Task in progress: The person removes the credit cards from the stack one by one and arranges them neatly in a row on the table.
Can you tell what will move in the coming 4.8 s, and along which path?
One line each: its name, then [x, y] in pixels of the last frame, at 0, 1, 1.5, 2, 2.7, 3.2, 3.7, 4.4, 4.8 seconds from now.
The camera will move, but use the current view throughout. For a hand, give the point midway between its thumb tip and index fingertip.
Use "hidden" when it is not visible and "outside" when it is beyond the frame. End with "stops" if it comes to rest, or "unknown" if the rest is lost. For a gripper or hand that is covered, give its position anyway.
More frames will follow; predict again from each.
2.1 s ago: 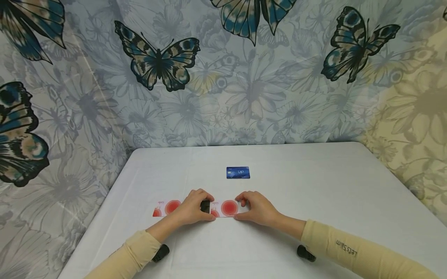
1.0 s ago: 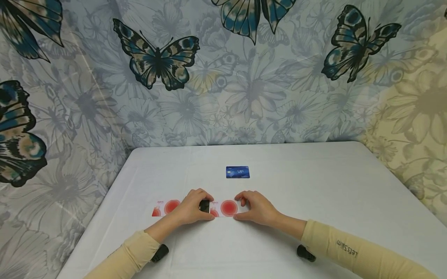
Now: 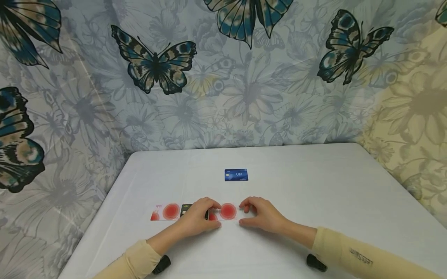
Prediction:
left hand: [227, 217] [241, 223] [244, 208] [241, 193] [235, 179] [233, 175] stops
right hand: [245, 216] [257, 222] [256, 209] [254, 194] [254, 179] [252, 175] stops

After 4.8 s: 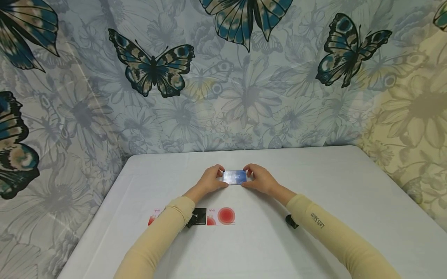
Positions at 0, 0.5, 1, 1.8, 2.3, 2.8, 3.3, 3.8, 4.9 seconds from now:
blue VIP card: [235, 177] [234, 177] [233, 178] [237, 192] [239, 207] [241, 213] [248, 215] stops
left hand: [232, 178] [232, 178] [231, 179] [234, 193] [235, 207] [236, 215] [244, 218] stops
right hand: [249, 178] [249, 178] [249, 178] [253, 194] [256, 207] [257, 214] [265, 217] stops

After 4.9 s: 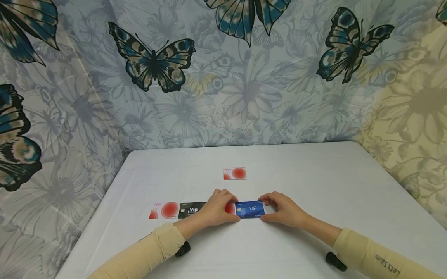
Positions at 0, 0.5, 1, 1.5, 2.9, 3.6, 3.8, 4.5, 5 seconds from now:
left hand: [245, 211] [245, 211] [244, 209] [240, 214] [237, 220] [234, 194] [235, 188] [232, 176] [231, 175]
right hand: [266, 210] [266, 210] [266, 209] [257, 213] [248, 217] [251, 190] [252, 185] [252, 173] [250, 174]

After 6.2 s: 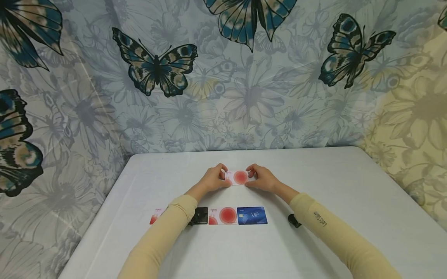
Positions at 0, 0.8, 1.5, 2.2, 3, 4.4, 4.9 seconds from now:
red and white card: [236, 177] [232, 178] [232, 189] [236, 206] [241, 221] [277, 216] [283, 213]
left hand: [234, 178] [229, 179] [229, 190] [231, 207] [234, 223] [272, 218] [278, 216]
right hand: [252, 178] [248, 179] [249, 190] [254, 207] [260, 221] [296, 216] [302, 214]

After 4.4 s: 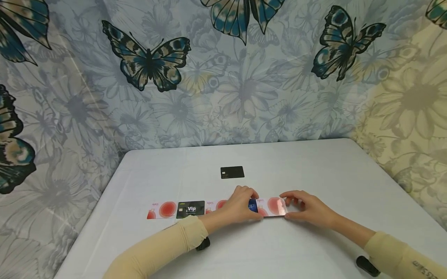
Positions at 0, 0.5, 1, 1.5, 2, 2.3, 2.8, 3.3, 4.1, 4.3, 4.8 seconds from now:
left hand: [267, 210] [273, 208] [272, 208] [271, 208] [271, 208] [270, 208] [266, 206] [246, 205] [237, 215] [236, 216] [233, 207]
right hand: [290, 207] [296, 205] [294, 205] [293, 205] [293, 205] [293, 205] [287, 205] [267, 208] [250, 217] [248, 217] [247, 208]

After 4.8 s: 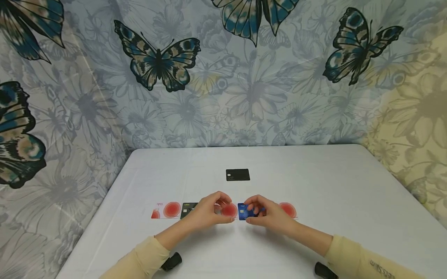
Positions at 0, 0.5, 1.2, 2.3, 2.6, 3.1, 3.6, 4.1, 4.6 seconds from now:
left hand: [239, 211] [237, 195] [235, 182] [235, 175] [235, 176] [235, 175] [235, 175] [232, 175] [233, 179]
right hand: [252, 213] [252, 196] [253, 182] [253, 175] [253, 175] [253, 175] [253, 175] [252, 175] [253, 179]

